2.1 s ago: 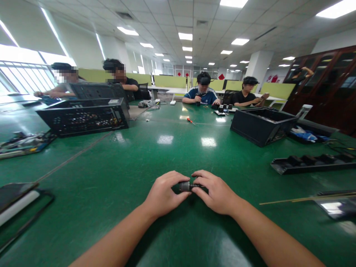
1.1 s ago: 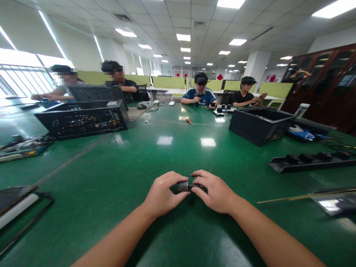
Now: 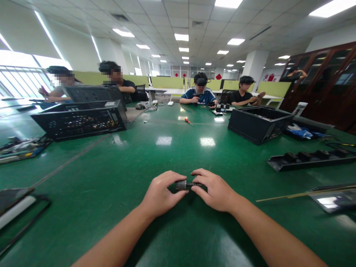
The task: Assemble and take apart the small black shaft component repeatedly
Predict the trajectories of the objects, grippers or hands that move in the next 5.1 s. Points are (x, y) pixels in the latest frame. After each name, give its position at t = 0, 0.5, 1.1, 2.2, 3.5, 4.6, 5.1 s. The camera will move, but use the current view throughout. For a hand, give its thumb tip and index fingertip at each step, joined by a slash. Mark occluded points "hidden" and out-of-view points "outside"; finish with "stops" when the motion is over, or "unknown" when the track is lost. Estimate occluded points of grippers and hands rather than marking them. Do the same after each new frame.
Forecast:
black shaft with gray cylindrical base: (182, 185) (183, 185) (182, 184) (182, 182) (180, 180) (167, 165) (135, 182)
small black coil spring: (196, 185) (197, 184) (198, 183) (199, 181) (201, 178) (207, 187) (210, 193)
left hand: (186, 189)/(187, 181) (186, 189)/(187, 181) (185, 189)/(187, 180) (185, 187)/(186, 177) (184, 185)/(184, 175) (168, 167)/(169, 166) unknown
right hand: (194, 189)/(191, 187) (194, 188)/(191, 187) (195, 187)/(192, 186) (197, 185)/(194, 183) (198, 183)/(196, 181) (204, 193)/(207, 192) (210, 204)/(211, 203)

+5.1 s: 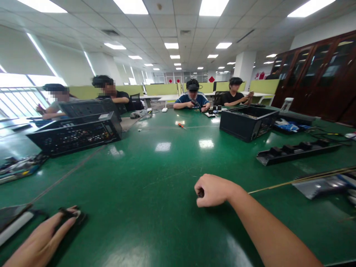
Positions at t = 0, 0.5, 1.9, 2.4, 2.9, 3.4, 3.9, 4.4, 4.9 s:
black shaft with gray cylindrical base: (125, 189) (63, 223) hidden hidden (90, 206) (171, 188) (169, 195) stops
small black coil spring: (200, 194) (178, 205) hidden hidden hidden (194, 186) (184, 193) stops
right hand: (200, 204)/(201, 203) (179, 208)/(178, 214) (182, 229)/(171, 205) (182, 229)/(171, 205) (181, 227)/(171, 200) (184, 199)/(183, 186) (179, 198)/(179, 197) stops

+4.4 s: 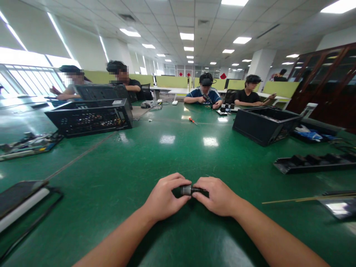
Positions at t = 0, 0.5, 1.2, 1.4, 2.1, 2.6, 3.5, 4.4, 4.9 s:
small black coil spring: (199, 190) (199, 190) (200, 189) (200, 189) (201, 190) (202, 188) (203, 189) (204, 188) (206, 187)
left hand: (188, 195)/(193, 187) (186, 195)/(192, 186) (187, 195)/(192, 185) (186, 195)/(192, 186) (187, 194)/(191, 185) (185, 194)/(190, 184) (185, 193)/(190, 183) stops
right hand: (194, 195)/(193, 194) (195, 194)/(194, 194) (195, 194)/(195, 195) (195, 194)/(195, 195) (196, 193)/(196, 194) (197, 193)/(195, 192) (198, 192)/(196, 192) stops

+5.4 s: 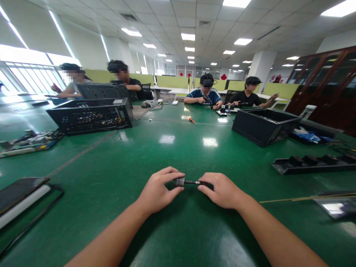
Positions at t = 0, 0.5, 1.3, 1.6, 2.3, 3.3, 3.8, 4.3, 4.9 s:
black shaft with gray cylindrical base: (181, 182) (180, 183) (177, 176) (145, 163) (91, 196) hidden hidden (98, 192) (186, 179)
small black coil spring: (206, 184) (206, 185) (204, 187) (205, 189) (190, 202) hidden hidden hidden (206, 183)
left hand: (181, 187)/(186, 178) (180, 187)/(186, 177) (179, 181)/(180, 172) (153, 165)/(150, 165) (149, 202)/(149, 178) unknown
right hand: (199, 188)/(198, 189) (199, 188)/(198, 188) (199, 190)/(197, 190) (197, 194)/(205, 196) (191, 210)/(184, 206) (196, 219)/(182, 199) (196, 220)/(183, 200) (196, 222)/(183, 201) (195, 193)/(195, 172)

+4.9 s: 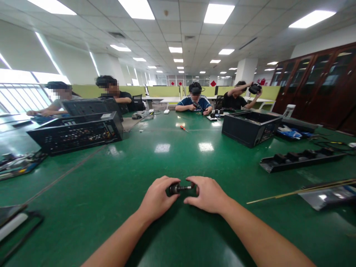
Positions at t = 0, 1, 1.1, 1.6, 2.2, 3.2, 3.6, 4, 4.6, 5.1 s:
black shaft with gray cylindrical base: (175, 189) (175, 197) stops
small black coil spring: (196, 191) (188, 194) (188, 194) (190, 195) (192, 196) (194, 194) stops
left hand: (176, 193)/(181, 183) (178, 202)/(181, 193) (179, 202)/(181, 192) (179, 202)/(182, 193) (179, 203)/(182, 193) (177, 203)/(180, 192) stops
right hand: (185, 203)/(185, 181) (183, 199)/(182, 199) (183, 199)/(182, 199) (185, 199)/(185, 200) (186, 200)/(186, 200) (187, 199)/(188, 200) (188, 198)/(187, 198) (189, 197)/(187, 197) (186, 201)/(184, 193) (187, 198)/(186, 197)

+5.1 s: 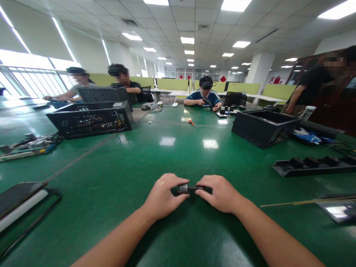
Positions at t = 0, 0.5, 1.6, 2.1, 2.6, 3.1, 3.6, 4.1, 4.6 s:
black shaft with gray cylindrical base: (184, 189) (184, 187) (182, 186) (182, 185) (182, 186) (181, 184) (181, 183) (170, 168) (94, 197)
left hand: (187, 194)/(189, 184) (186, 193)/(188, 182) (185, 192)/(187, 181) (184, 190)/(187, 180) (184, 190)/(186, 180) (183, 190)/(186, 179) (182, 189)/(185, 179) (172, 174)/(171, 163) (106, 196)/(103, 191)
right hand: (197, 192)/(195, 190) (197, 191)/(196, 190) (198, 190)/(197, 187) stops

